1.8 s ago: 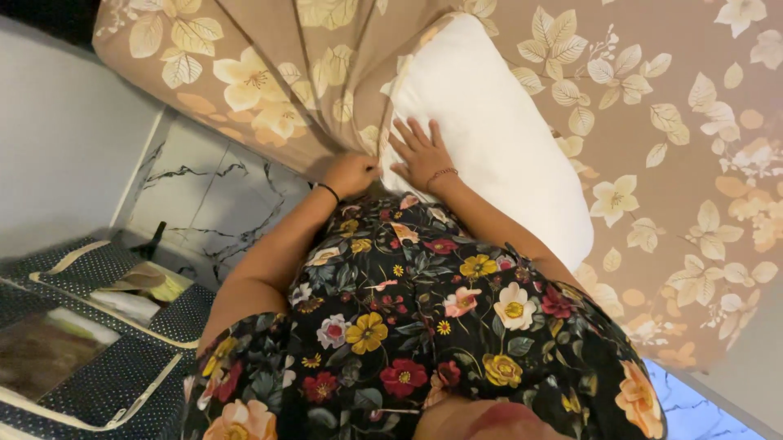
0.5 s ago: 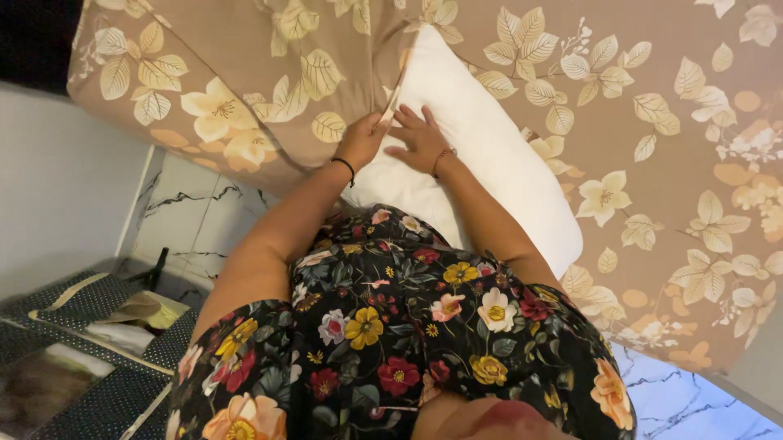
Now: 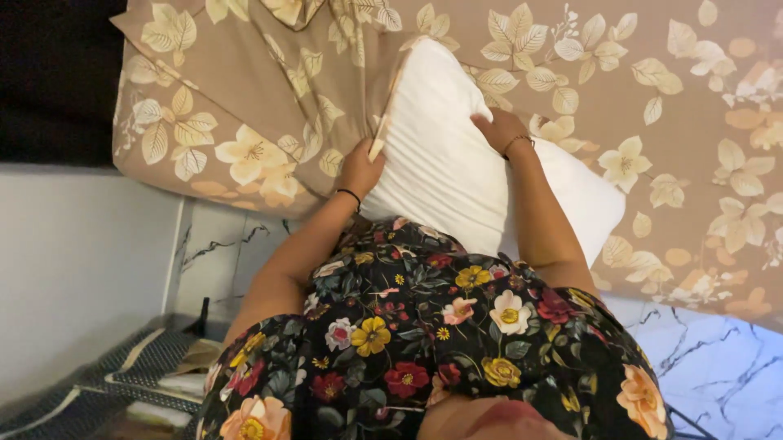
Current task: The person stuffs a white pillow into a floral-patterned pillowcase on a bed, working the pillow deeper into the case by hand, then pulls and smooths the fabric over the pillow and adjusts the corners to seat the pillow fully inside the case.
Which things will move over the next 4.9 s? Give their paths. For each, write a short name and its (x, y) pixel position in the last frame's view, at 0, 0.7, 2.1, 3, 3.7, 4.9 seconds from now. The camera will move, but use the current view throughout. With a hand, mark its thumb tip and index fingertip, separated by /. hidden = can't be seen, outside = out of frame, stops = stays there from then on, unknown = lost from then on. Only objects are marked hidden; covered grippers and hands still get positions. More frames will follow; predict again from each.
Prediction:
white pillow: (471, 165) (456, 210) (473, 233) (468, 230) (512, 203) (507, 163)
tan floral pillowcase: (288, 73) (263, 77) (286, 102) (290, 100) (348, 89) (351, 107)
left hand: (381, 155)/(376, 147) (348, 111)/(348, 109) (392, 182)/(395, 176) (368, 191)/(362, 176) (405, 161)/(402, 154) (382, 169)/(379, 171)
right hand: (473, 120)/(487, 114) (398, 187)/(418, 142) (375, 170)/(396, 149) (388, 161)/(409, 143) (485, 139)/(501, 116) (433, 178)/(435, 133)

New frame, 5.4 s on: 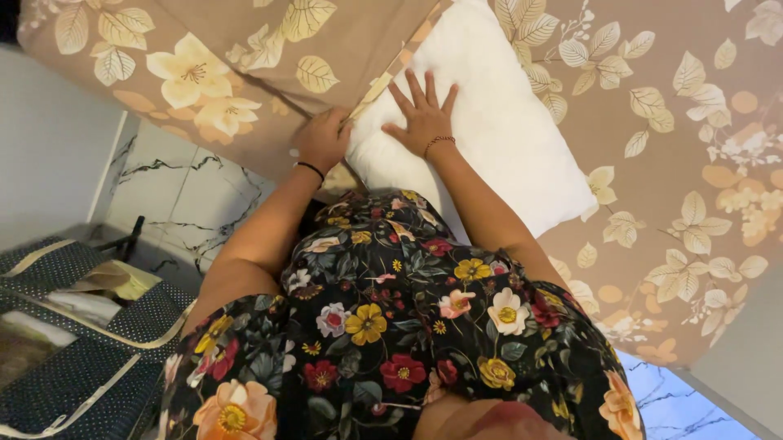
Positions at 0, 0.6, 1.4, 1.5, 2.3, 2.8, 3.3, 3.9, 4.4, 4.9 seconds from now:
white pillow: (467, 128) (477, 119) (458, 144) (446, 150) (324, 150) (353, 164) (356, 164) (441, 135) (401, 104) (422, 130)
tan floral pillowcase: (300, 49) (306, 32) outside outside outside outside outside outside outside (412, 1)
left hand: (352, 128)/(347, 123) (382, 104)/(381, 105) (354, 95)/(336, 71) (345, 61)/(325, 27) (250, 54)/(252, 41) (274, 125)/(278, 122) (262, 147)/(242, 141) (404, 41)/(400, 33) (329, 136)/(316, 112) (310, 152)/(310, 146)
right hand: (383, 130)/(392, 83) (382, 127)/(392, 86) (478, 111)/(485, 126) (447, 134)/(464, 152) (245, 134)/(274, 79) (258, 135)/(271, 102) (407, 193)/(415, 197) (500, 190)/(488, 201) (394, 148)/(387, 164) (427, 193)/(433, 192)

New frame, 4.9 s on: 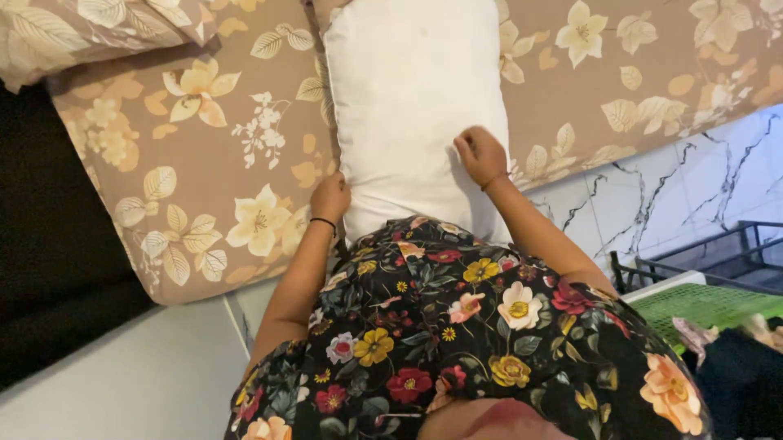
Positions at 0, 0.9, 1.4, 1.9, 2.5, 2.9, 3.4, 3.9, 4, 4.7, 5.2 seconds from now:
white pillow: (414, 98) (427, 60) (422, 60) (426, 74) (418, 80) (424, 82) (440, 90) (440, 91) (440, 92) (432, 96) (429, 96)
tan floral pillowcase: (325, 10) outside outside outside outside outside outside outside outside outside outside
left hand: (346, 185)/(343, 180) (467, 92)/(457, 54) (466, 93)/(457, 53) (470, 92)/(460, 53) (474, 95)/(462, 56) (476, 94)/(462, 59) (478, 94)/(458, 59) (476, 93)/(463, 54) (476, 93)/(462, 54) stops
right hand: (455, 144)/(461, 140) outside outside (509, 32)/(508, 33) outside (399, 4)/(399, 0) (457, 47)/(450, 32) outside outside (498, 43)/(497, 23) (466, 68)/(465, 62)

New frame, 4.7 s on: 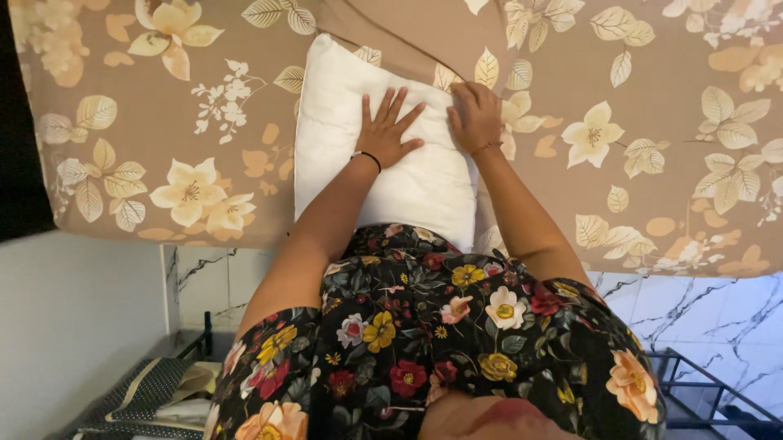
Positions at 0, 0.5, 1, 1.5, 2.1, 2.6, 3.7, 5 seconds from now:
white pillow: (387, 128) (382, 127) (395, 129) (397, 136) (385, 135) (375, 116) stops
tan floral pillowcase: (416, 31) (414, 38) (420, 41) (421, 40) (403, 44) (383, 25) (375, 29) (380, 24)
left hand: (423, 143)/(421, 104) (421, 139)/(420, 105) (343, 56)/(342, 41) (325, 56)/(324, 51) (319, 103)/(315, 103) (324, 54)/(322, 47) (319, 61)/(321, 60) (384, 128)/(366, 89)
right hand: (455, 106)/(459, 89) (422, 116)/(423, 111) (424, 131)/(436, 99) (424, 131)/(435, 99) (418, 126)/(427, 96) (432, 79)/(432, 75) (450, 104)/(448, 101) (459, 32)/(460, 32)

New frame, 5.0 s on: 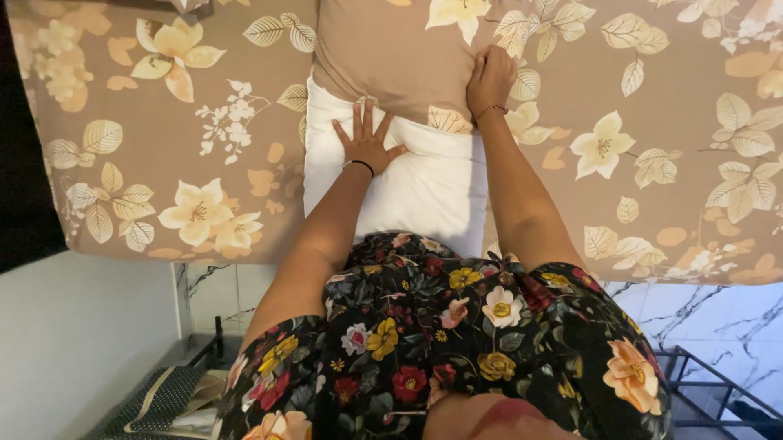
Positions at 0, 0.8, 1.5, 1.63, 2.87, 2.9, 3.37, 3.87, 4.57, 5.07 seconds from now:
tan floral pillowcase: (404, 51) (413, 62) (413, 62) (407, 61) (428, 44) (430, 43) (419, 47) (416, 54) (411, 63) (402, 62)
left hand: (408, 149)/(389, 112) (407, 151)/(388, 113) (408, 152)/(390, 115) (406, 152)/(388, 116) (363, 11)/outside (364, 8)/outside (338, 28)/(340, 23) unknown
right hand: (481, 57)/(482, 56) (512, 65)/(514, 63) (472, 71)/(481, 53) (438, 59)/(445, 39) (415, 129)/(429, 96) (416, 130)/(430, 97) (413, 131)/(425, 99) (412, 133)/(423, 102) (408, 133)/(420, 101) (404, 126)/(410, 110)

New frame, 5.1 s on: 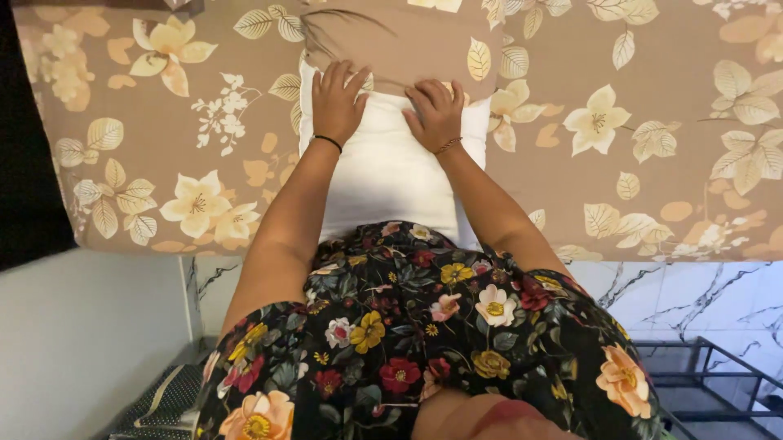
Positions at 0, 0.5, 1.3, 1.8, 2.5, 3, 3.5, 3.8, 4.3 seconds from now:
white pillow: (391, 128) (385, 126) (385, 138) (370, 124) (377, 148) (377, 137) (393, 144) (385, 153) (394, 153)
tan floral pillowcase: (401, 43) (391, 42) (387, 60) (345, 34) (291, 47) (288, 50) (294, 64) (300, 67) (325, 65)
left hand: (367, 97)/(365, 66) (352, 88)/(352, 89) (337, 120)/(339, 121) (301, 102)/(299, 98) (304, 98)/(288, 77) (304, 88)/(297, 72) (326, 109)/(324, 106) (334, 119)/(332, 117) (344, 152)/(343, 141)
right hand: (405, 110)/(411, 92) (414, 97)/(416, 80) (457, 134)/(459, 134) (442, 133)/(438, 123) (358, 154)/(356, 126) (316, 167)/(313, 125) (325, 165)/(325, 135) (372, 94)/(365, 81) (414, 131)/(412, 123)

